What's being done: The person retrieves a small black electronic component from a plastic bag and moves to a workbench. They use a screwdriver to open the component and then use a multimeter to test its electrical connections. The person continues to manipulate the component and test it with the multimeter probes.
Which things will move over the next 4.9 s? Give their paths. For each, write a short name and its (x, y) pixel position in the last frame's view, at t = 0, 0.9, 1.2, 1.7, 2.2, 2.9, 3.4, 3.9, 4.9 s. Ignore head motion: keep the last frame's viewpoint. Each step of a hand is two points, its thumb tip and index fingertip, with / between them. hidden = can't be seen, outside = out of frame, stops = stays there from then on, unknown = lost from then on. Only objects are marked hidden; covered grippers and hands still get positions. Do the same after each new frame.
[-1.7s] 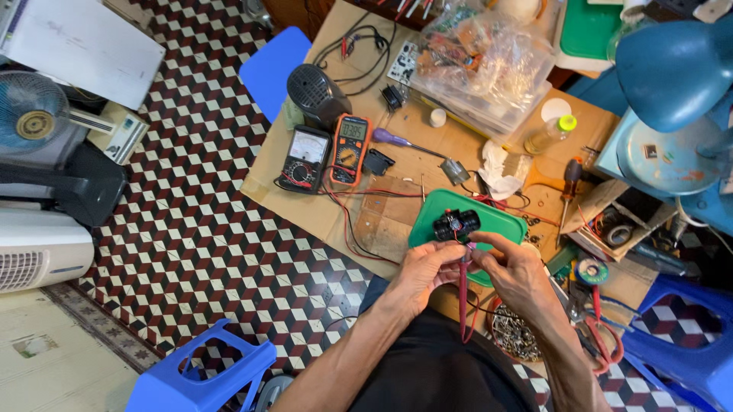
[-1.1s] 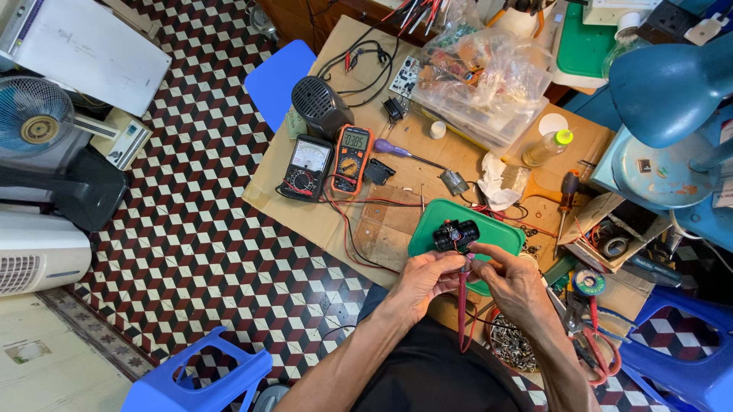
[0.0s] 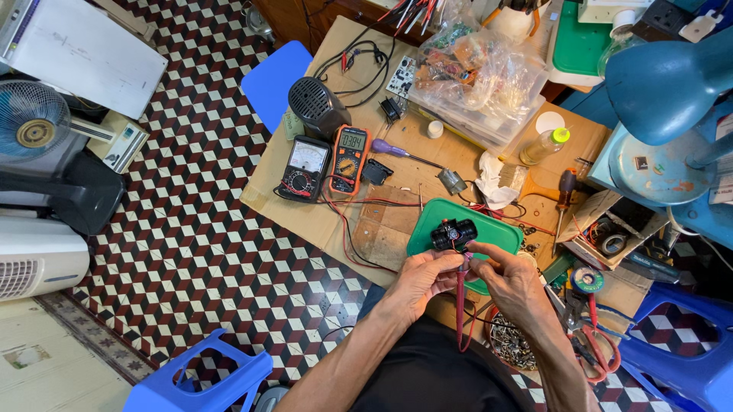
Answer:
red multimeter probe: (460, 291) (459, 291) (459, 292) (460, 292) (458, 291) (458, 292) (460, 293) (468, 301) (490, 264)
black multimeter probe: hidden hidden hidden hidden hidden hidden hidden (478, 294) (505, 268)
right hand: (479, 265)/(470, 247) (478, 265)/(469, 247) (478, 265)/(469, 247) (477, 264)/(469, 247) (474, 264)/(466, 248) (475, 264)/(466, 248) (477, 266)/(475, 257) (463, 295)/(462, 290) (488, 256)/(486, 269)

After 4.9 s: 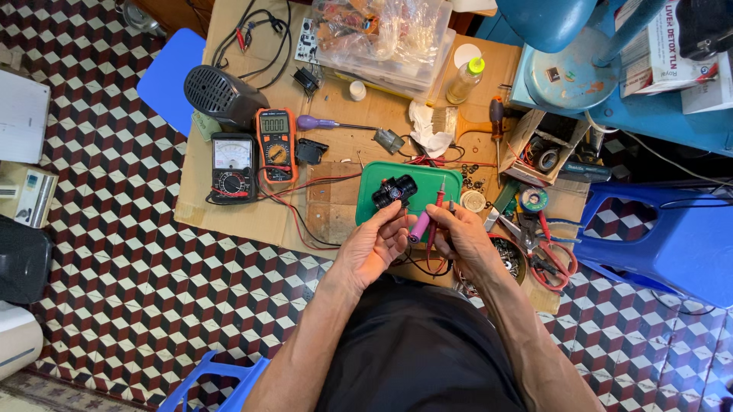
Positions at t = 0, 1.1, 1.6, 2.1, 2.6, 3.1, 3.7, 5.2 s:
purple cylindrical battery: (420, 225) (419, 223) (407, 227) (412, 227) (412, 230) (411, 230) (411, 230) (403, 220)
red multimeter probe: (436, 213) (443, 218) (441, 227) (444, 268) (444, 269) (442, 270) (441, 270) (358, 246)
black multimeter probe: (451, 213) (457, 212) (454, 230) (459, 254) (456, 251) (455, 250) (454, 249) hidden
left hand: (392, 205)/(399, 211) (405, 237)/(408, 222) (412, 234)/(405, 215) (423, 233)/(405, 215) (421, 236)/(405, 219) (419, 237)/(406, 223) (418, 236)/(405, 220) (382, 224)/(379, 225)
right hand: (433, 206)/(435, 219) (441, 211)/(434, 218) (433, 222)/(428, 226) (435, 255)/(426, 269) (431, 251)/(424, 269) (430, 251)/(419, 268) (428, 250)/(418, 267) (426, 229)/(413, 221)

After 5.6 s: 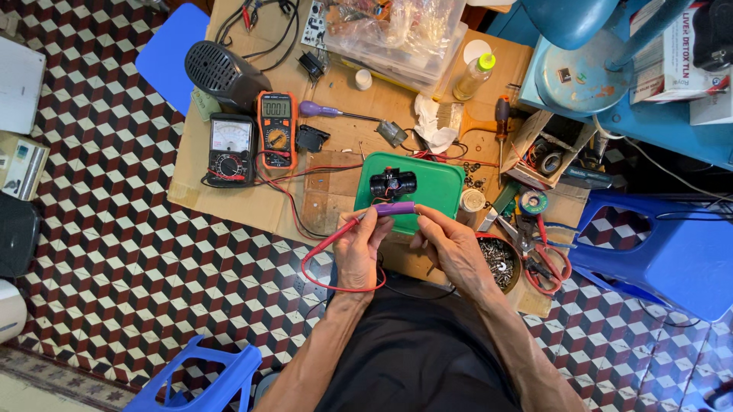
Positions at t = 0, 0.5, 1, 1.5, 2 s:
purple cylindrical battery: (395, 208) (398, 211) (399, 213) (407, 213) (417, 215)
red multimeter probe: (340, 233) (345, 234) (348, 236) (364, 246) (367, 251)
left hand: (370, 213)/(371, 214) (373, 216)/(374, 216) (375, 219)/(374, 218) (390, 224)/(384, 223) (397, 233)/(391, 227)
right hand: (427, 221)/(414, 208) (419, 220)/(416, 205) (416, 220)/(416, 207) (430, 209)/(422, 236) (441, 210)/(431, 233)

